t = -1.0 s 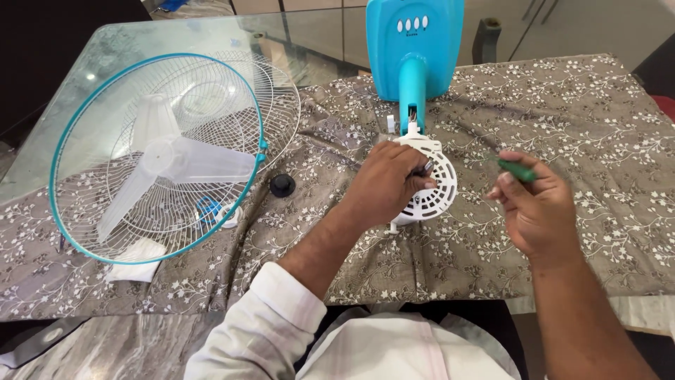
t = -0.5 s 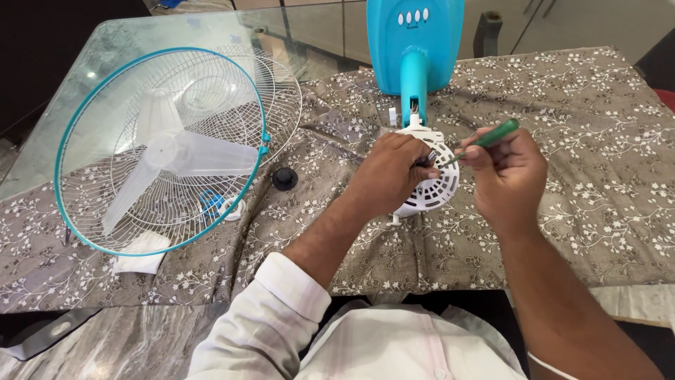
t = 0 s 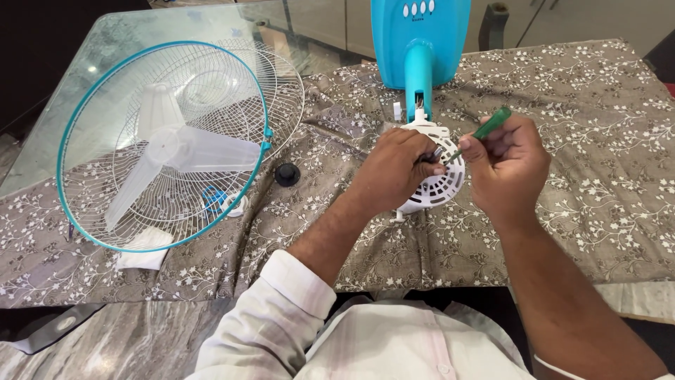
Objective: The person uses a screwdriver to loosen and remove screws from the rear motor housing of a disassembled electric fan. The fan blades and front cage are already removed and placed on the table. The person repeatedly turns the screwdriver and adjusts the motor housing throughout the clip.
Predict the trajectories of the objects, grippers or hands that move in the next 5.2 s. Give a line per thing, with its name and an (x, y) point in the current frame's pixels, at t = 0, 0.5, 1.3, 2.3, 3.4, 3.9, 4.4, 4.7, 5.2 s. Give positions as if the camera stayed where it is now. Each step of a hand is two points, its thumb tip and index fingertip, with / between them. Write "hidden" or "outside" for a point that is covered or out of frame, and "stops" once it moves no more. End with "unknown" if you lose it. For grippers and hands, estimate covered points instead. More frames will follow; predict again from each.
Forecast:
green-handled screwdriver: (480, 133) (481, 131) (468, 135) (469, 157) (454, 161) (447, 158) stops
right hand: (464, 138)/(485, 128) (461, 130)/(510, 105) (461, 136)/(486, 119) (458, 163)/(500, 141) (448, 165)/(471, 143) (452, 160)/(461, 138) (448, 152)/(458, 135) (457, 150)/(454, 135) (457, 155)/(463, 140)

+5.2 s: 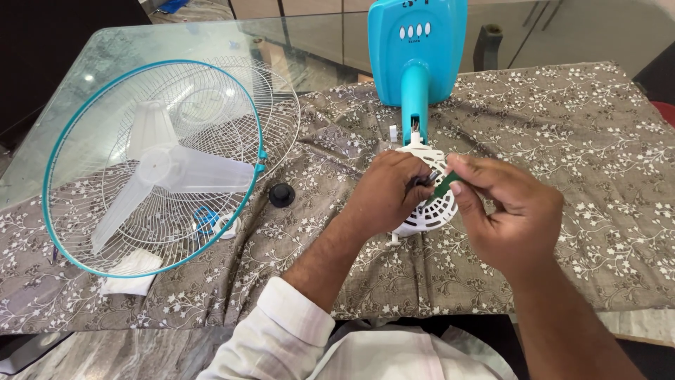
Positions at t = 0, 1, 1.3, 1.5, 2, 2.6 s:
green-handled screwdriver: (442, 188) (454, 186) (445, 191) (449, 191) (452, 187) (495, 184)
left hand: (437, 193)/(425, 183) (441, 194)/(423, 183) (440, 193)/(424, 183) (438, 191)/(422, 181) (441, 190)/(422, 182) (433, 206)/(428, 149)
right hand: (453, 184)/(460, 169) (452, 175)/(477, 169) (448, 195)/(462, 181) (445, 194)/(464, 188) (443, 184)/(470, 183) (507, 168)/(526, 161)

